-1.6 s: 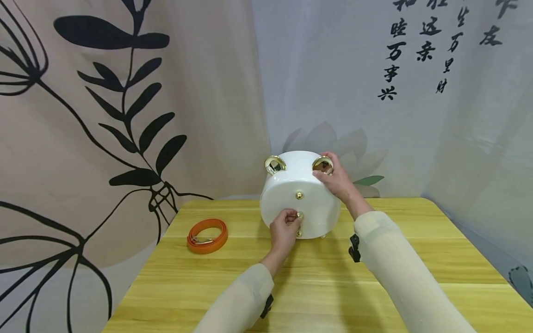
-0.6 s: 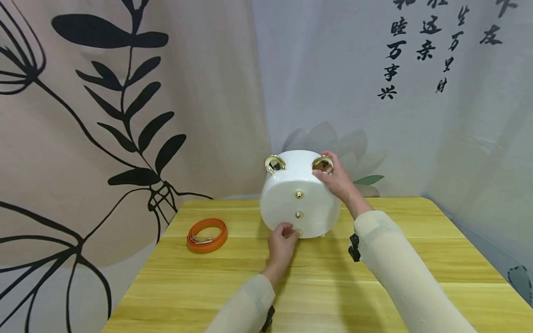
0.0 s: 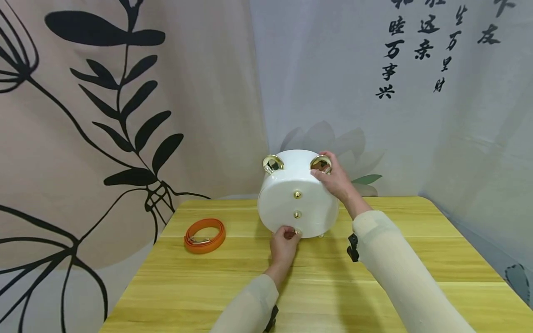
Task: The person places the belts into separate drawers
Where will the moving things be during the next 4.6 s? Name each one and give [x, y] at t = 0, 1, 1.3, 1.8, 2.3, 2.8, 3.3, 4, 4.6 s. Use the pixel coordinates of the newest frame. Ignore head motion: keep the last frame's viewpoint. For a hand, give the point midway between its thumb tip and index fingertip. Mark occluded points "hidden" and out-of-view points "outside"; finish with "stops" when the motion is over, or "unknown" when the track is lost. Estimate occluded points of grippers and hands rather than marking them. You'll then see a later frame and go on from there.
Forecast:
white bottom drawer with gold knob: [298, 230] [298, 231] [298, 231] [298, 231] [297, 231] [297, 233] [298, 236] [298, 242] [299, 247]
left hand: [293, 232] [293, 232] [293, 232] [293, 232] [293, 232] [294, 237] [293, 242] [294, 254] [296, 264]

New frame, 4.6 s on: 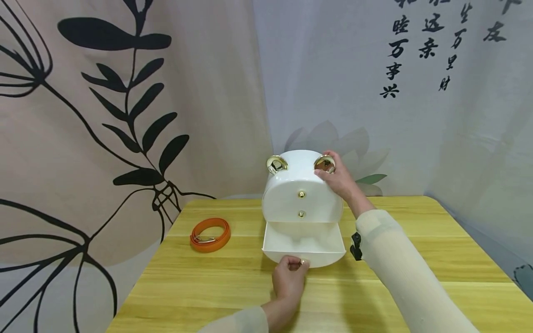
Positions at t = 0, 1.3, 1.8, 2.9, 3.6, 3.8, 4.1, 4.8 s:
left hand: [300, 263] [298, 271] [290, 263] [255, 226] [230, 224] [224, 224] [215, 223] [196, 228]

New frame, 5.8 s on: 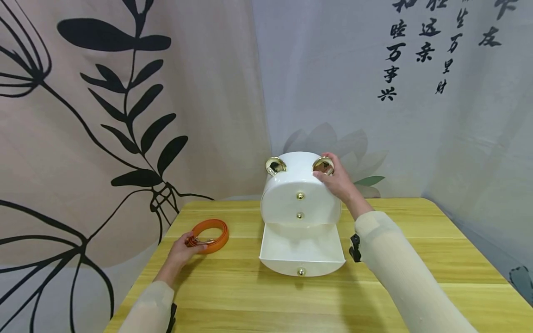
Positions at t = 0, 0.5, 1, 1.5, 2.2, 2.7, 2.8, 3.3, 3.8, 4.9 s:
coiled orange belt: [208, 237] [209, 236] [209, 236] [210, 235] [211, 235] [211, 234] [211, 235] [212, 237] [213, 237] [223, 229]
left hand: [195, 239] [196, 240] [198, 241] [200, 242] [202, 245] [203, 247] [203, 247] [203, 246] [204, 247] [211, 240]

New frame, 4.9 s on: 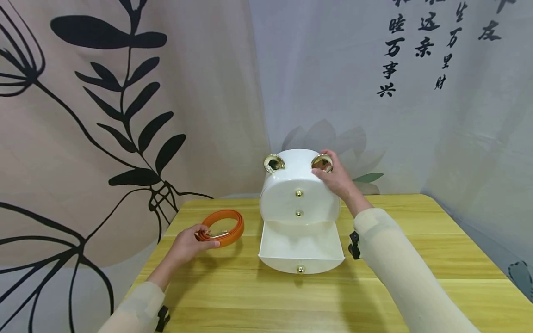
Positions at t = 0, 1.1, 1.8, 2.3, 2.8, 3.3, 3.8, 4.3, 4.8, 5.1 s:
coiled orange belt: [222, 228] [247, 232] [263, 234] [275, 236] [286, 238] [292, 239] [296, 240] [297, 239] stops
left hand: [210, 239] [231, 242] [246, 243] [257, 244] [269, 245] [275, 246] [279, 245] [281, 244] [287, 246] [288, 246]

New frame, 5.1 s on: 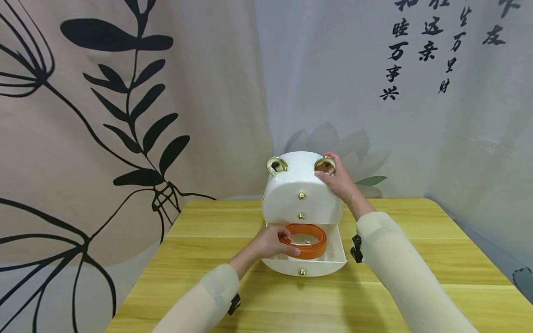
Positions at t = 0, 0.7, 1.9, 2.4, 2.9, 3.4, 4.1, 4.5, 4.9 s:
left hand: [289, 248] [294, 249] [287, 235] [285, 234] [283, 239] [287, 250] [291, 268] [295, 278] [296, 276]

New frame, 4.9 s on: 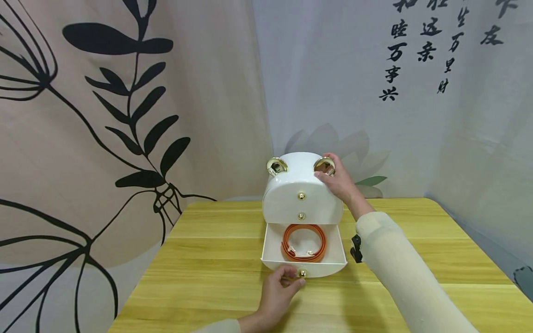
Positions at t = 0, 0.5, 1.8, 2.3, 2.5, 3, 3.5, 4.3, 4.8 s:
white bottom drawer with gold knob: [304, 253] [304, 253] [305, 252] [304, 249] [304, 248] [303, 246] [303, 245] [302, 241] [302, 238]
left hand: [297, 276] [298, 276] [301, 270] [300, 265] [300, 263] [300, 260] [299, 259] [298, 251] [298, 248]

